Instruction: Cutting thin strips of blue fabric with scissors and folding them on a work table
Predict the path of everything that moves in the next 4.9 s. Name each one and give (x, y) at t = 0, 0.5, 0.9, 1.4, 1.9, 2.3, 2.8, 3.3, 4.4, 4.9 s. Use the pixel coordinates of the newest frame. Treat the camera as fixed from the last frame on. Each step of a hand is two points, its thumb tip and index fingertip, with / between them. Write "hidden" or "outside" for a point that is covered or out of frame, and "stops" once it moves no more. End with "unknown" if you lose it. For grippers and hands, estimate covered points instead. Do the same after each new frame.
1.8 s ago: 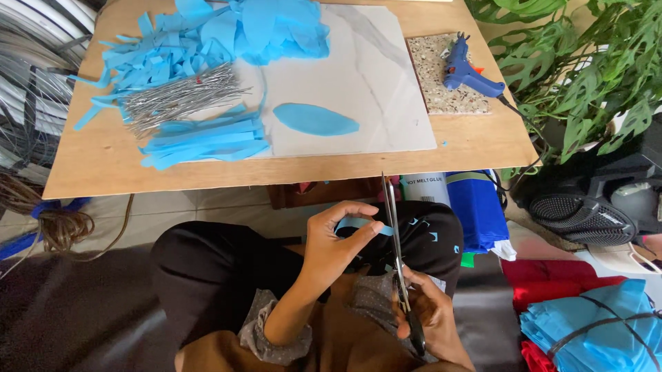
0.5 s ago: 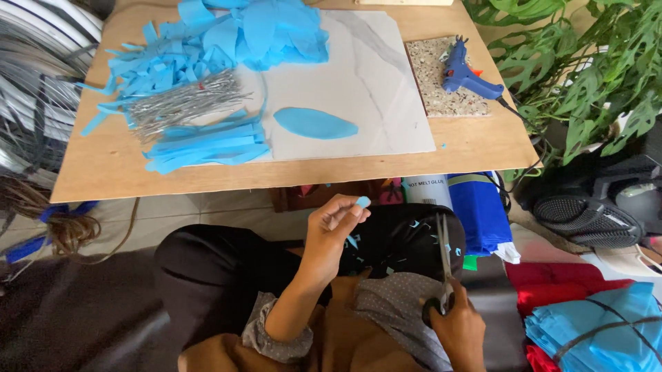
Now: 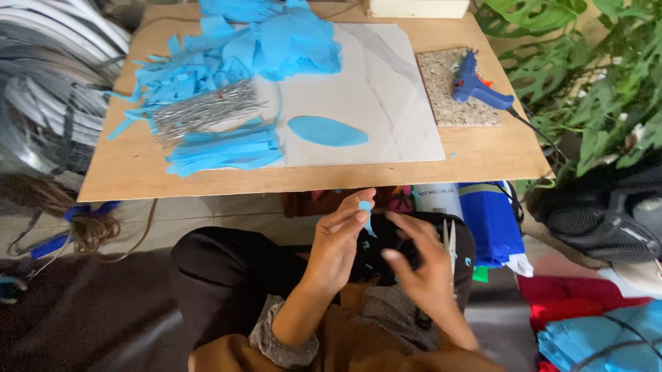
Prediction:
thin blue fabric strip: (367, 217) (253, 180) (199, 134) (204, 134) hidden hidden hidden hidden hidden hidden
thin blue fabric strip: hidden hidden hidden hidden hidden hidden (178, 43) (201, 36) outside (256, 134)
left hand: (363, 217)/(367, 206) (224, 176)/(222, 174) (160, 141)/(159, 143) (170, 148)/(145, 139) (118, 156)/(107, 149) (109, 155)/(102, 145) (121, 152)/(119, 146) (118, 151)/(118, 145) (127, 148)/(129, 142) (235, 169)/(238, 151)
right hand: (385, 252)/(391, 220) (279, 183)/(274, 190) (237, 124)/(234, 120) (252, 126)/(247, 107) (205, 52)/(200, 53) (199, 67)/(199, 66) (193, 45)/(189, 47) (207, 38)/(201, 40) outside (259, 149)/(261, 98)

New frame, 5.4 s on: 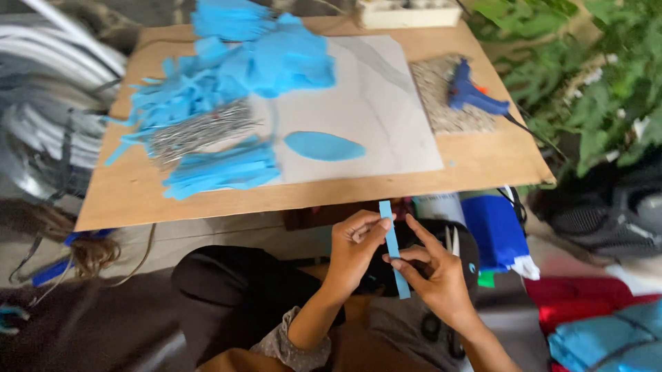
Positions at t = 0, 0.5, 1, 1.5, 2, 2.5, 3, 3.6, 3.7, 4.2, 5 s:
black-handled scissors: (453, 258) (454, 293) (463, 302) (434, 275) (434, 269) (435, 272) (434, 276) (430, 282) (430, 285) (434, 290) (393, 233)
thin blue fabric strip: (393, 249) (419, 235) (426, 254) (427, 255) (426, 254) (421, 249) (406, 245) (391, 240) (390, 241) (388, 235) (322, 217)
left hand: (386, 222)/(394, 223) (413, 223)/(415, 222) (425, 241)/(427, 238) (426, 249)/(424, 254) (425, 251)/(425, 255) (420, 249)/(420, 252) (411, 241)/(413, 239) (404, 238)/(399, 223) (402, 237)/(396, 219) (393, 228)/(387, 210) (322, 216)/(322, 207)
right hand: (394, 264)/(409, 216) (433, 327)/(453, 319) (442, 342)/(473, 301) (434, 334)/(435, 273) (429, 329)/(434, 269) (431, 333)/(435, 273) (432, 338)/(433, 280) (436, 351)/(433, 289) (430, 353)/(433, 291) (436, 352)/(441, 300) (333, 248)/(331, 219)

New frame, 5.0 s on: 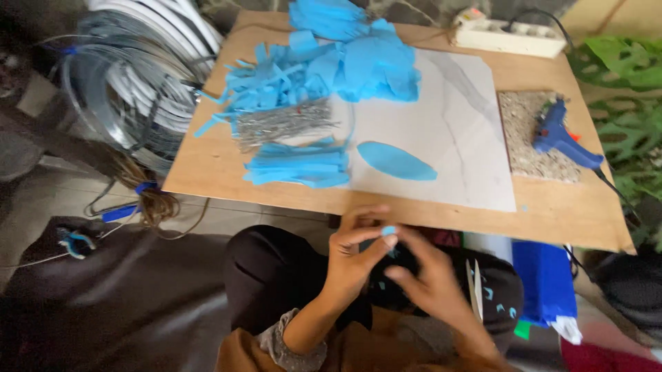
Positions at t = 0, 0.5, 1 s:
thin blue fabric strip: (390, 238) (288, 156) hidden
left hand: (390, 236)/(392, 228) (265, 154)/(261, 153) (422, 201)/(399, 168)
right hand: (389, 267)/(391, 238) (314, 160)/(322, 159) (483, 184)/(485, 168)

